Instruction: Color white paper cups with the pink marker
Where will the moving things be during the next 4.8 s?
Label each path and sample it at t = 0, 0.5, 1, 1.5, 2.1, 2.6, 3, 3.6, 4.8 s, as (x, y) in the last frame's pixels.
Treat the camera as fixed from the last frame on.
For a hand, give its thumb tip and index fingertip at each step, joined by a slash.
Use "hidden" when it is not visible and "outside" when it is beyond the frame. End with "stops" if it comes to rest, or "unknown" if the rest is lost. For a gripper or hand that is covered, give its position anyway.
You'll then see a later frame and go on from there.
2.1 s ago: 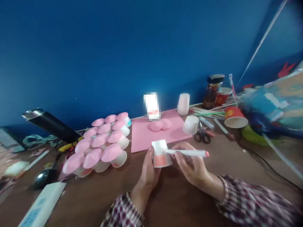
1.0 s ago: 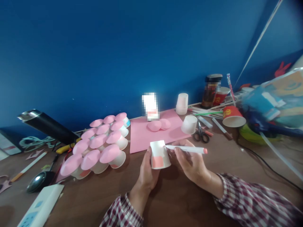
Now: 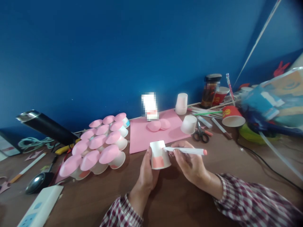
white paper cup with a pink patch: (160, 155) (160, 155) (159, 155) (159, 155) (159, 155) (156, 150) (154, 146) (159, 147) (163, 148)
left hand: (150, 146)/(159, 144) (151, 147)/(159, 144) (150, 146)/(159, 146) (150, 146)/(159, 145) (151, 146)/(159, 146) (149, 146)/(159, 146) (148, 144)/(155, 141) (157, 148)/(161, 143) (163, 152)/(162, 147)

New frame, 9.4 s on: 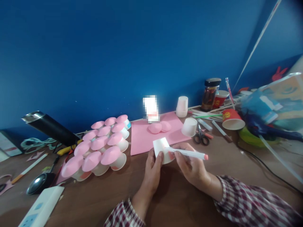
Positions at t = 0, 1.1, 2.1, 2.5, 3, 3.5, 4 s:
pink marker with white barrel: (188, 153) (181, 154) (178, 156) (176, 154) (174, 152) stops
right hand: (175, 153)/(173, 151) (173, 150)/(169, 143) (171, 153)/(166, 146) (171, 151)/(167, 143) (171, 151)/(167, 143) stops

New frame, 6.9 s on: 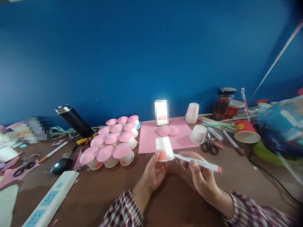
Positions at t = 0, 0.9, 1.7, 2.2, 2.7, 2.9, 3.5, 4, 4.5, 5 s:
white paper cup with a pink patch: (165, 149) (164, 153) (164, 154) (164, 154) (165, 155) stops
pink marker with white barrel: (198, 163) (192, 166) (191, 165) (191, 165) (192, 164) (192, 163) (193, 162) stops
right hand: (190, 160)/(182, 156) (182, 165)/(180, 164) (181, 164)/(179, 163) (180, 164)/(180, 167) (182, 162)/(182, 166) (183, 162)/(182, 164) (183, 160)/(182, 165) stops

